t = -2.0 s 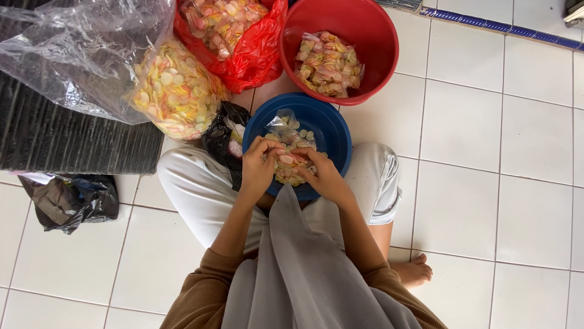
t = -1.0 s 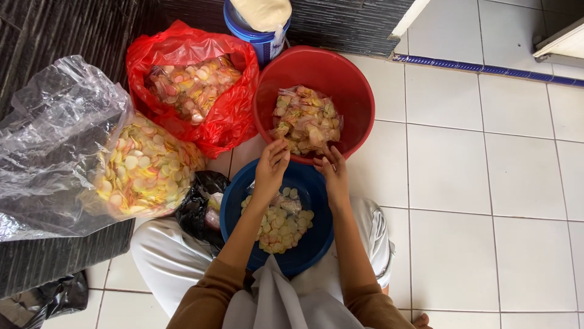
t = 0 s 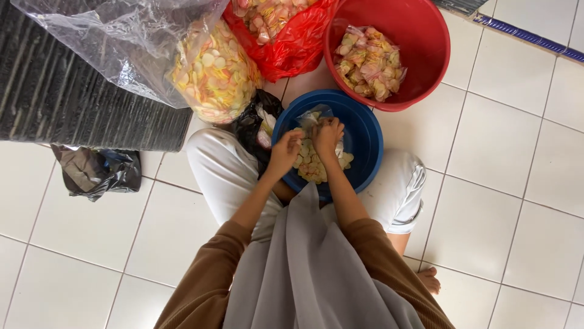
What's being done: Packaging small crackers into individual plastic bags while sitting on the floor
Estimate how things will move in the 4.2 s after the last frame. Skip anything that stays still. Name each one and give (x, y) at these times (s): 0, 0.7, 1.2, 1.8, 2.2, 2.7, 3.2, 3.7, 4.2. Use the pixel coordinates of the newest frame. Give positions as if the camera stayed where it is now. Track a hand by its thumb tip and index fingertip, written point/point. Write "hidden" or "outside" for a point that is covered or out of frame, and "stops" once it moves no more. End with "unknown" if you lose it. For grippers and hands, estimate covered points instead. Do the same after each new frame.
small clear zip bag: (315, 126) (301, 142) (259, 163) (228, 177) (250, 186) (247, 181) (253, 185) (254, 184) (263, 198)
left hand: (299, 141)/(301, 132) (303, 151)/(299, 156) (268, 174)/(233, 149) (237, 177)/(189, 175) (260, 190)/(248, 178) (242, 181)/(240, 179) (252, 182)/(252, 180) (257, 186)/(249, 188) (273, 196)/(267, 175)
right hand: (312, 125)/(320, 125) (313, 149)/(312, 149) (275, 166)/(282, 167) (254, 179)/(251, 177) (253, 181)/(250, 181) (253, 179)/(250, 175) (257, 178)/(258, 167) (260, 185)/(260, 186) (265, 188)/(257, 196)

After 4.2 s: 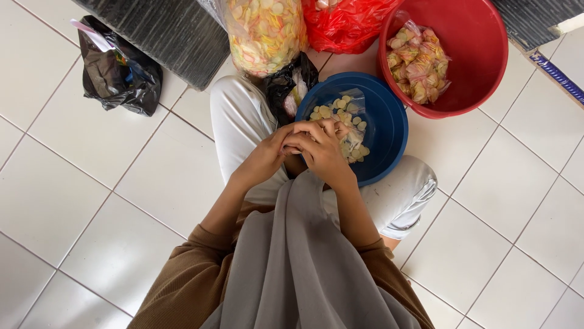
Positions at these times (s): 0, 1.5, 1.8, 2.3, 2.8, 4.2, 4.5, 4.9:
small clear zip bag: (290, 146) (300, 152) (319, 120) (333, 99) (331, 107) (328, 121) stops
left hand: (299, 149)/(301, 125) (308, 149)/(318, 137) (322, 120)/(322, 109) (339, 105)/(336, 84) (336, 113)/(333, 91) (331, 128)/(332, 105) stops
right hand: (297, 136)/(286, 141) (306, 149)/(303, 142) (353, 120)/(353, 113) (313, 138)/(320, 129) (340, 131)/(341, 123) (350, 122)/(344, 117) (346, 115)/(343, 109) (340, 117)/(336, 112)

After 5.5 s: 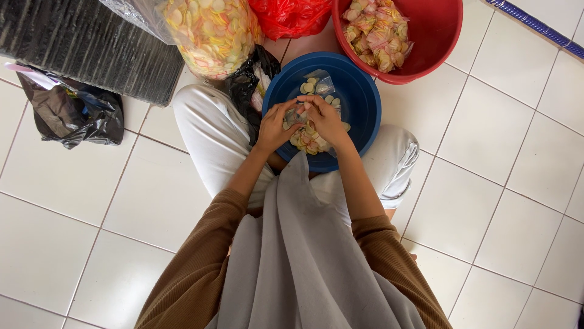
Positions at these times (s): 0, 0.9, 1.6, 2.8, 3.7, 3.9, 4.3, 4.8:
right hand: (307, 105)/(298, 98) (316, 94)/(308, 91) (296, 129)/(297, 125) (308, 108)/(307, 108) (306, 110)/(299, 106) (314, 114)/(303, 98) (304, 106)/(296, 93) (306, 123)/(302, 112)

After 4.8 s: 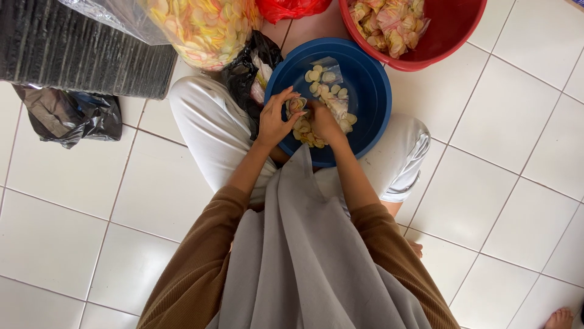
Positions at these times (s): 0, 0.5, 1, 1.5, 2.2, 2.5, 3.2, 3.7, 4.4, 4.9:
small clear zip bag: (295, 107) (295, 107) (295, 110) (293, 111) (293, 111) (294, 110) (294, 110) (294, 110) (295, 117) (310, 131)
left hand: (303, 110)/(292, 87) (304, 111)/(293, 87) (303, 112)/(292, 90) (303, 114)/(292, 91) (301, 114)/(293, 90) (300, 114)/(292, 90) (303, 113)/(292, 89) (298, 112)/(292, 90) (301, 113)/(293, 88) (311, 131)/(319, 116)
right hand: (310, 114)/(305, 101) (299, 130)/(301, 114) (308, 123)/(309, 115) (317, 101)/(321, 93) (306, 104)/(300, 92) (302, 98)/(300, 92) (302, 96)/(298, 94) (301, 98)/(296, 92) (305, 110)/(302, 106) (313, 120)/(316, 118)

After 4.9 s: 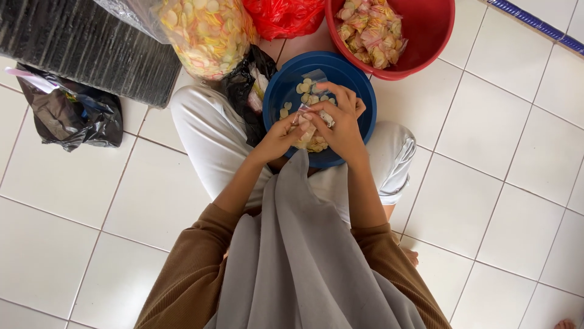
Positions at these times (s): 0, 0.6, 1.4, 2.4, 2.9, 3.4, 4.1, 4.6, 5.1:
small clear zip bag: (304, 125) (294, 132) (283, 118) (297, 137) (301, 142) (302, 139) (301, 139) (301, 142) (304, 133)
left hand: (305, 127)/(312, 114) (297, 113)/(311, 110) (281, 107)/(289, 96) (292, 124)/(310, 124) (291, 127)/(309, 131) (286, 119)/(318, 125) (289, 122)/(299, 146) (293, 121)/(311, 143) (299, 113)/(301, 121)
right hand: (306, 113)/(309, 110) (301, 120)/(306, 132) (306, 141)/(298, 125) (320, 114)/(313, 108) (309, 133)/(297, 122) (306, 135)/(308, 113) (305, 134)/(301, 131) (303, 129)/(299, 128) (316, 125)/(326, 118)

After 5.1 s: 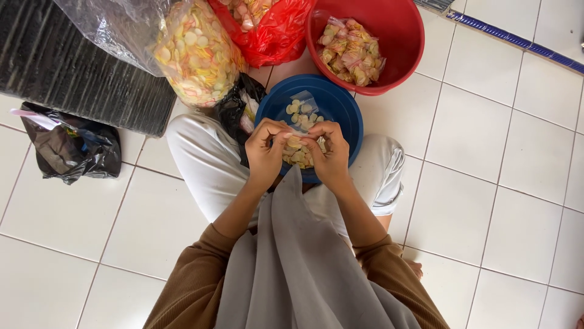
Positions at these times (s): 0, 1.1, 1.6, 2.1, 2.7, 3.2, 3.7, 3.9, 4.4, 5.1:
small clear zip bag: (294, 146) (300, 140) (307, 130) (324, 110) hidden hidden hidden hidden hidden hidden
small clear zip bag: hidden hidden hidden hidden (319, 114) (316, 118) (320, 109) (312, 117) (297, 124) (293, 135)
left hand: (287, 128)/(290, 135) (302, 148)/(298, 125) (301, 133)/(295, 121) (316, 109)/(310, 109) (306, 99)/(306, 93) (310, 120)/(301, 113) (335, 128)/(314, 92) (326, 131)/(306, 100) (304, 132)/(290, 107) (292, 145)/(291, 127)
right hand: (304, 138)/(313, 131) (316, 124)/(314, 130) (326, 121)/(322, 128) (330, 108)/(329, 110) (337, 107)/(338, 101) (325, 116)/(328, 108) (321, 120)/(334, 110) (319, 127)/(323, 120) (309, 132)/(300, 124) (300, 141)/(300, 135)

